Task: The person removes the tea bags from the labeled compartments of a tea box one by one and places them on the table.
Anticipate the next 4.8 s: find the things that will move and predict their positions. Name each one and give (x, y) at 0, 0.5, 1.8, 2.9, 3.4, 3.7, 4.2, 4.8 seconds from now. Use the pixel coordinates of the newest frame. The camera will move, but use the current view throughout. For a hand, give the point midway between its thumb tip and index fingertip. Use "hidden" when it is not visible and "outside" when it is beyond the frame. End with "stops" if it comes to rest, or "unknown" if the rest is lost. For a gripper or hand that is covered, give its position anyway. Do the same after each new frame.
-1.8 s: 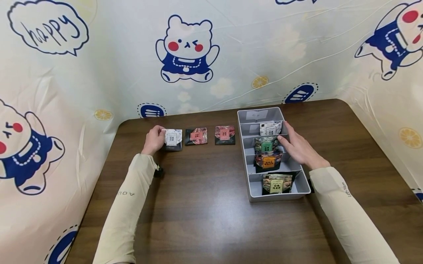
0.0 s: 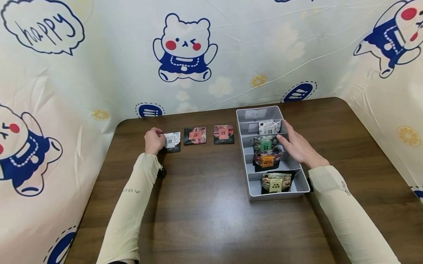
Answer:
left hand: (155, 133) (155, 133) (209, 118) (250, 123) (254, 123) (255, 123) (259, 126) (260, 129)

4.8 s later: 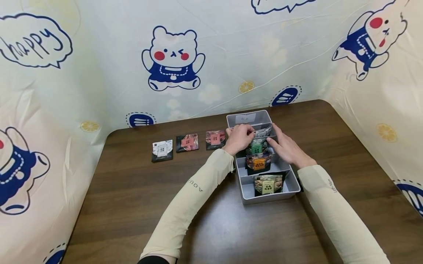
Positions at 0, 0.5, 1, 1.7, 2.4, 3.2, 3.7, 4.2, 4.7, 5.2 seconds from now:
white tea bag packet: (262, 134) (262, 135) (262, 134) (259, 131) (253, 126) (232, 127) (211, 132) (205, 140) (205, 153) (213, 166)
left hand: (249, 133) (249, 133) (249, 132) (244, 126) (237, 119) (219, 118) (201, 120) (195, 125) (196, 139) (201, 154)

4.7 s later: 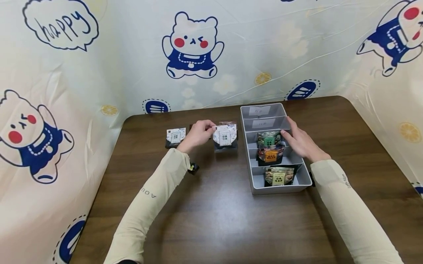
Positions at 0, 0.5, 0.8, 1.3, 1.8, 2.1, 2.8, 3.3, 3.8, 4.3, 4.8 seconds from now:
white tea bag packet: (225, 136) (232, 150) (236, 149) stops
green tea bag packet: (269, 139) (269, 139) (269, 139) (269, 139) (269, 139) (269, 139) (270, 140) (271, 139) (276, 138) (277, 137) (256, 121)
left hand: (210, 129) (214, 144) (216, 145) (216, 145) (219, 137) (236, 131) (252, 143) (256, 140) (265, 140) (262, 135) (239, 120)

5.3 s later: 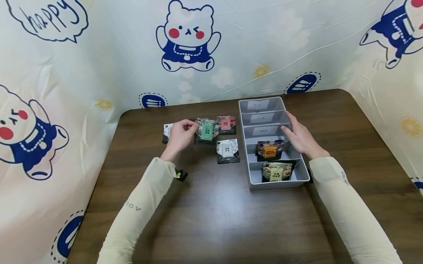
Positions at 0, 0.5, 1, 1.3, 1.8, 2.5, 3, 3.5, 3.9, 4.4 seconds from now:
green tea bag packet: (207, 131) (197, 150) stops
orange-label tea bag packet: hidden hidden hidden hidden hidden hidden (271, 142) (270, 142) (268, 139) (262, 129)
left hand: (192, 126) (181, 146) (178, 151) (177, 152) (188, 142) (250, 140) (255, 141) (251, 142) (252, 136) (244, 122)

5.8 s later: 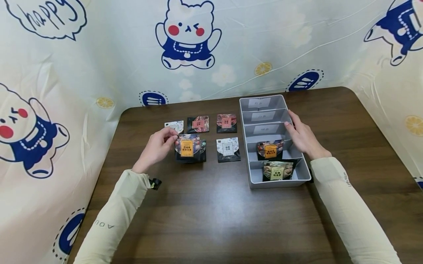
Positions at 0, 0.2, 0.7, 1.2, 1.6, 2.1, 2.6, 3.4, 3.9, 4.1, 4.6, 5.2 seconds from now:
orange-label tea bag packet: (188, 148) (180, 151) (167, 157) stops
orange-label tea bag packet: (270, 150) (270, 150) (270, 150) (270, 150) (270, 150) (270, 150) (270, 150) (270, 150) (270, 150) (270, 150) (268, 147) (261, 136)
left hand: (170, 137) (163, 139) (151, 147) (150, 147) (151, 149) (150, 147) (174, 137) (246, 144) (256, 143) (256, 142) (254, 141) (242, 129)

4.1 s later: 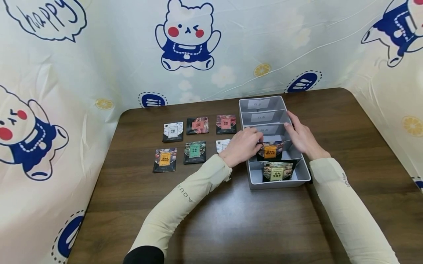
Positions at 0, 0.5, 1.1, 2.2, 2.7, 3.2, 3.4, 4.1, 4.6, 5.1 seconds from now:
orange-label tea bag packet: (270, 151) (268, 148) (261, 137) (215, 157) (226, 175) (231, 182) (231, 181) (233, 185) stops
left hand: (255, 143) (254, 142) (242, 130) (197, 147) (208, 166) (213, 173) (212, 172) (217, 163) (251, 167) (260, 169)

